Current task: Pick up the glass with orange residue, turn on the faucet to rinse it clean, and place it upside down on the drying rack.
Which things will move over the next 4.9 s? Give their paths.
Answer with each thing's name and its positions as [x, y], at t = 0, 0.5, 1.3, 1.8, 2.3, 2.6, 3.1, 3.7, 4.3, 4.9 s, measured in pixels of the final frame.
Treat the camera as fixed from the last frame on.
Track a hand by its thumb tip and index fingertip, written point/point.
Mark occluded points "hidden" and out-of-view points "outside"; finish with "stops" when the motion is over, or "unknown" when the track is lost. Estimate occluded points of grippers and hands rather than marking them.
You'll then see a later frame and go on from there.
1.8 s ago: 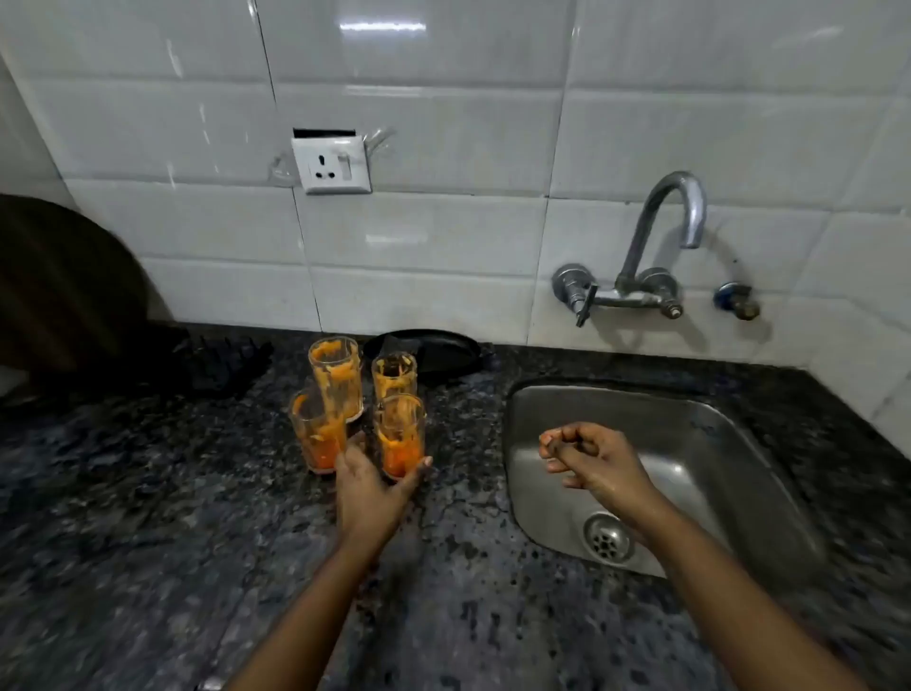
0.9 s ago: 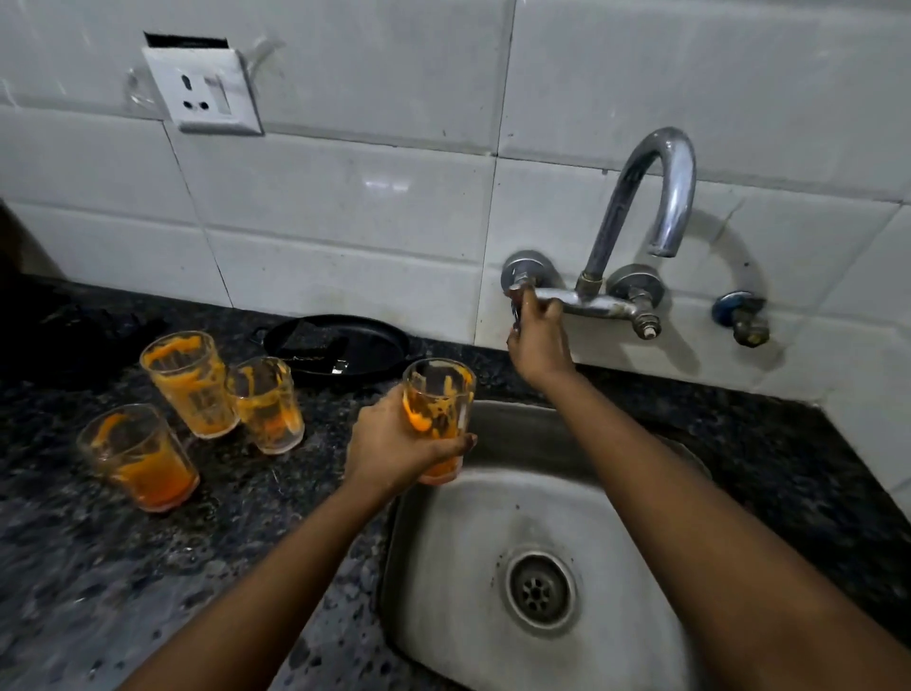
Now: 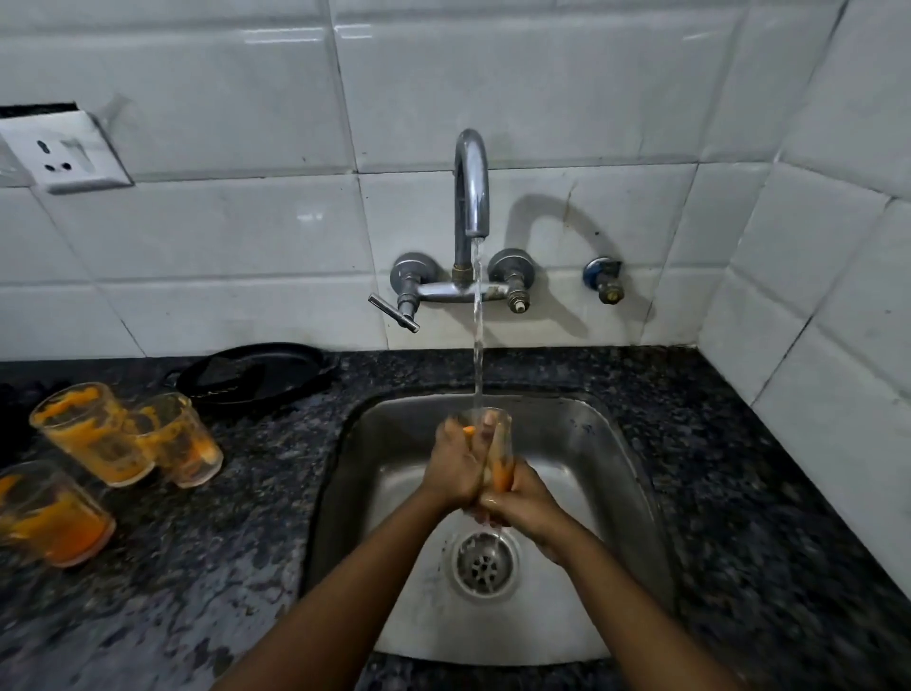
clear drinking glass: [492, 456] [486, 468] [485, 426] [482, 398] [512, 405] [496, 400] [496, 396] [477, 399] [484, 399] [485, 397]
left hand: [495, 414]/[482, 434] [488, 396]/[485, 438] [443, 337]/[479, 360] [418, 360]/[448, 368] [448, 398]/[479, 412] [460, 370]/[500, 392] [481, 441]/[506, 401] [459, 333]/[477, 367] [483, 338]/[484, 369] [463, 315]/[465, 359]
right hand: [459, 509]/[469, 480] [477, 522]/[497, 440] [464, 448]/[474, 404] [461, 428]/[476, 381] [519, 411]/[498, 368] [502, 405]/[493, 366] [482, 414]/[480, 360] [467, 423]/[476, 346] [468, 446]/[487, 362] [461, 416]/[470, 376]

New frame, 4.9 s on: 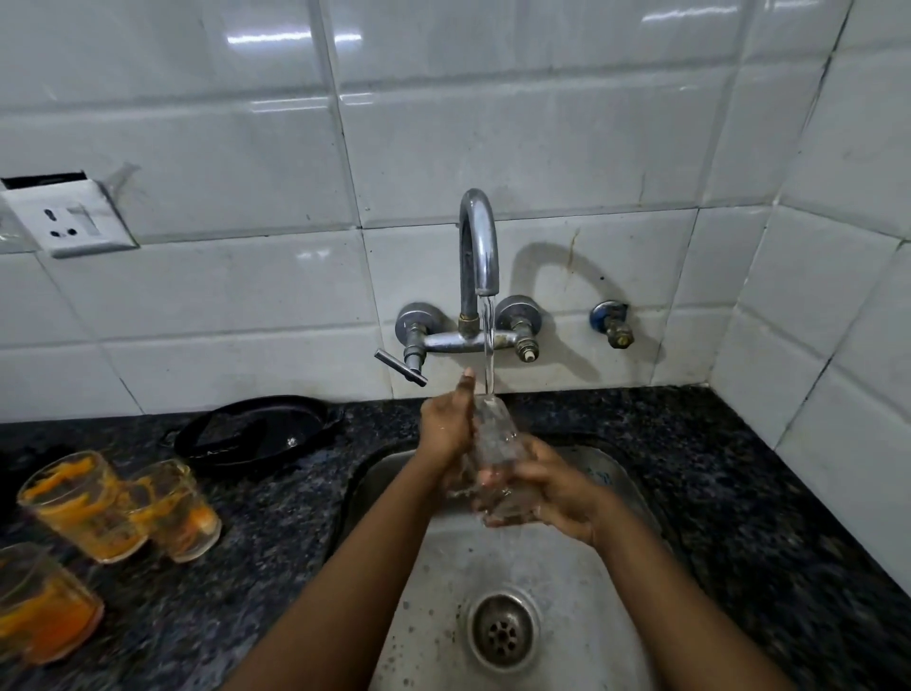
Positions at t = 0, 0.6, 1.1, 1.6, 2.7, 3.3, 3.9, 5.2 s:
clear drinking glass: [500, 456] [508, 449] [510, 436] [504, 434] [498, 437] [488, 457] [513, 442] [319, 463]
metal faucet lever handle: [401, 368] [401, 368] [401, 368] [401, 368] [401, 368] [401, 368] [411, 347] [398, 361]
left hand: [473, 369]/[477, 416] [504, 373]/[494, 416] [510, 371]/[499, 409] [507, 364]/[498, 408] [424, 411]/[445, 389] [406, 364]/[405, 382] [420, 365]/[406, 342] [300, 508]/[315, 530]
right hand: [476, 481]/[483, 432] [477, 481]/[496, 432] [482, 475]/[502, 419] [474, 479]/[484, 439] [474, 449]/[510, 390] [466, 421]/[465, 450] [489, 471]/[507, 406] [303, 500]/[276, 415]

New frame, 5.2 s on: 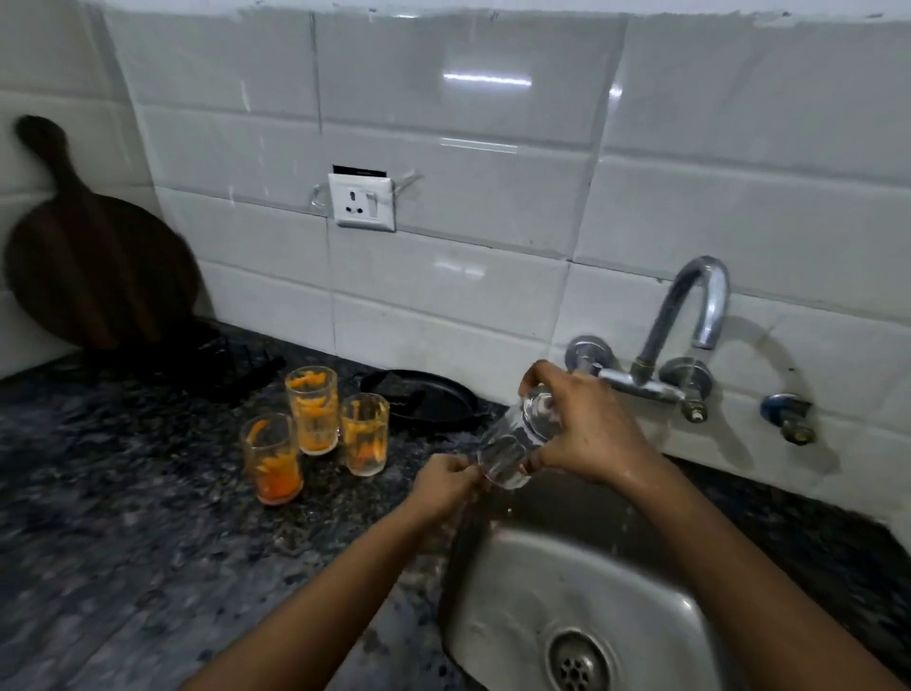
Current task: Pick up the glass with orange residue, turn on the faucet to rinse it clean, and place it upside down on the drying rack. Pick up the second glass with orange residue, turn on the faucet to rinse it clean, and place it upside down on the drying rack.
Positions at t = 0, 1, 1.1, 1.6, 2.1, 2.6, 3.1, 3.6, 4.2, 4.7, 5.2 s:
clear drinking glass: [521, 436] [205, 321] [207, 323] [212, 329] [219, 327] [219, 327] [219, 327] [219, 327] hidden hidden hidden
clear drinking glass: [273, 459] [273, 459] [273, 459] [273, 459] [273, 459] [278, 458] [408, 470] [486, 515] [598, 549] [651, 504] [665, 482]
left hand: [482, 467]/[487, 490] [121, 402]/[116, 403] [122, 404]/[117, 404] [122, 401]/[115, 396] [116, 393]/[124, 414] [274, 485]/[261, 440] [418, 512]/[398, 471] [513, 560]/[486, 504] [625, 573]/[595, 542] [672, 500]/[652, 461] [630, 474]/[650, 477]
right hand: [519, 457]/[516, 387] [195, 322]/[196, 290] [195, 325]/[197, 293] [197, 315]/[207, 301] [185, 315]/[195, 308] [343, 474]/[339, 469] [557, 423]/[599, 405] [574, 399]/[572, 363] [594, 630]/[599, 556] [618, 546]/[657, 512] [652, 500]/[675, 455]

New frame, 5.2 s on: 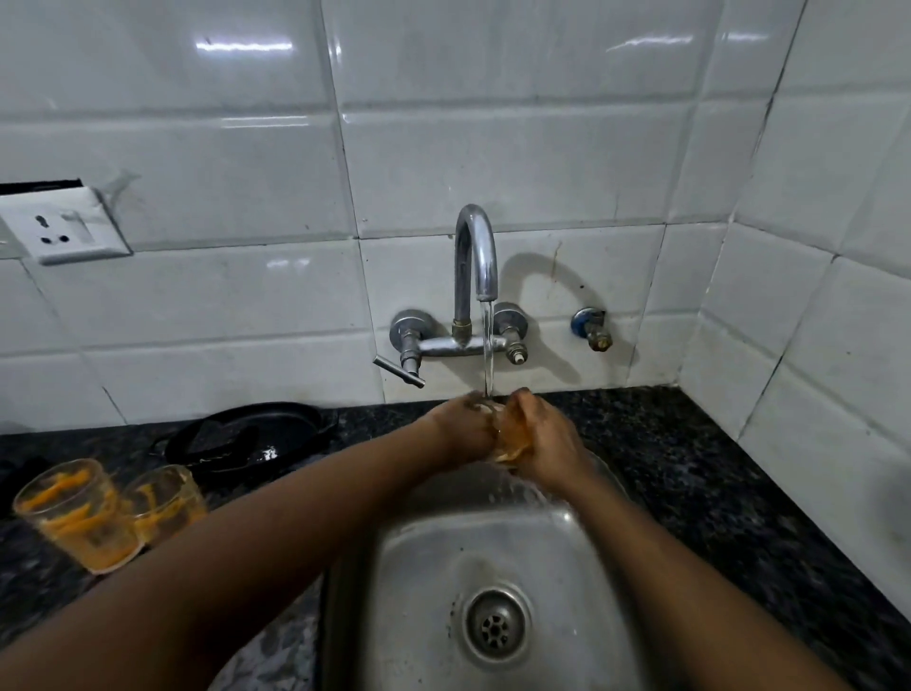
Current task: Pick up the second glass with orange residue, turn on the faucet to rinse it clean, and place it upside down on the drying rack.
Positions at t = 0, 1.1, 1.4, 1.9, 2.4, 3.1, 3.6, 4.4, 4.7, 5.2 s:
clear drinking glass: [507, 430] [483, 440] [500, 436] [486, 435] [512, 445] [504, 424] [497, 422] [497, 429] [491, 427] [489, 427]
left hand: [472, 439]/[493, 432] [480, 373]/[478, 412] [468, 361]/[486, 393] [426, 363]/[455, 375] [458, 435]/[488, 458] [485, 450]/[512, 430] [491, 367]/[499, 399] [477, 358]/[475, 391] [502, 367]/[494, 401] [509, 367]/[498, 395]
right hand: [497, 455]/[505, 404] [469, 481]/[484, 430] [483, 457]/[485, 454] [476, 471]/[482, 420] [541, 471]/[528, 421] [503, 453]/[491, 395] [496, 455]/[500, 371] [477, 447]/[475, 415] [477, 469]/[502, 395] [477, 462]/[506, 389]

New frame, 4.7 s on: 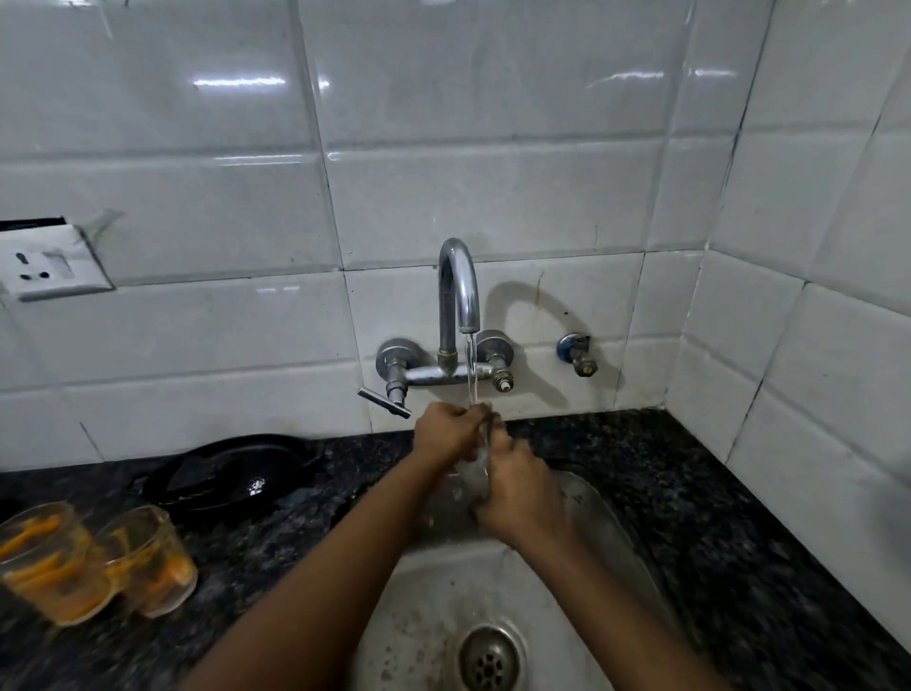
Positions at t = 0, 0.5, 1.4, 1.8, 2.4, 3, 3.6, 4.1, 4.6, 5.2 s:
clear drinking glass: [477, 459] [475, 459] [496, 440] [477, 441] [480, 444] [474, 457] [487, 463] [487, 475] [476, 452] [467, 451]
left hand: [487, 396]/[480, 432] [494, 396]/[483, 425] [501, 438]/[505, 454] [454, 479]/[488, 446] [457, 460]/[489, 439] [478, 388]/[476, 425] [471, 386]/[470, 417] [469, 400]/[470, 433] [375, 397]/[398, 409] [432, 471]/[452, 466]
right hand: [464, 503]/[488, 426] [463, 495]/[492, 419] [491, 493]/[498, 445] [478, 465]/[472, 406] [481, 465]/[475, 408] [457, 500]/[480, 398] [459, 488]/[455, 463] [462, 494]/[466, 486] [457, 487]/[471, 437] [453, 453]/[461, 400]

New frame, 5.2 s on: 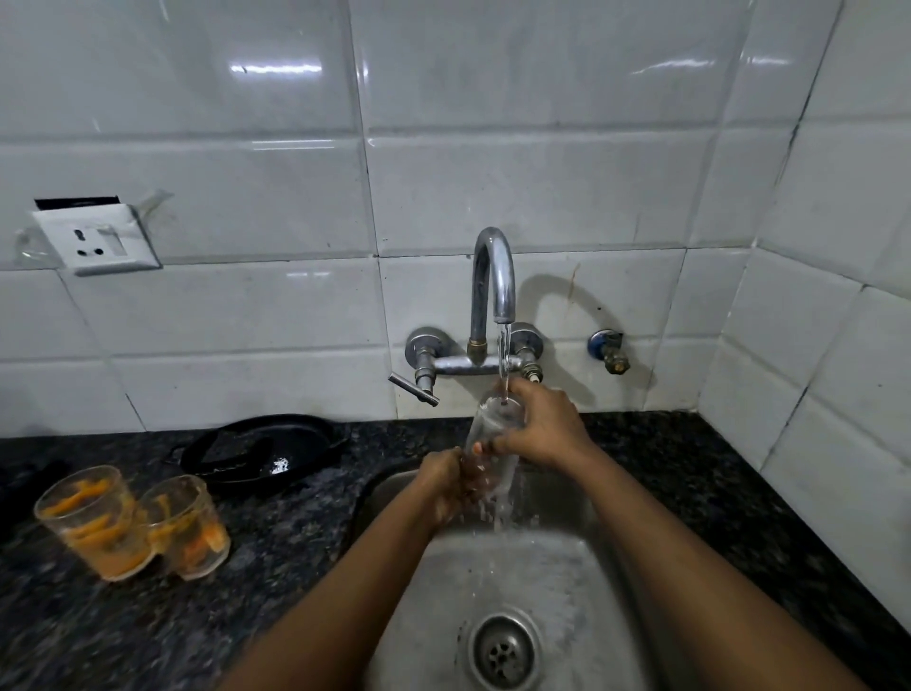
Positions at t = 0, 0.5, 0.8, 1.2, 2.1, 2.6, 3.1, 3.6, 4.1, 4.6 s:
clear drinking glass: [494, 442] [519, 433] [540, 428] [517, 458] [502, 438] [494, 451] [446, 518] [77, 474] outside outside
left hand: [458, 460]/[478, 456] [487, 442]/[507, 431] [500, 407]/[523, 431] [492, 392]/[512, 416] [424, 380]/[410, 391] [431, 441]/[448, 446] [427, 552]/[437, 559] [68, 594]/[81, 599] outside outside
right hand: [482, 442]/[491, 390] [549, 413]/[521, 429] [553, 412]/[561, 405] [513, 507]/[532, 446] [489, 470]/[508, 423] [502, 482]/[496, 415] [463, 533]/[445, 468] [71, 519]/[106, 431] outside outside

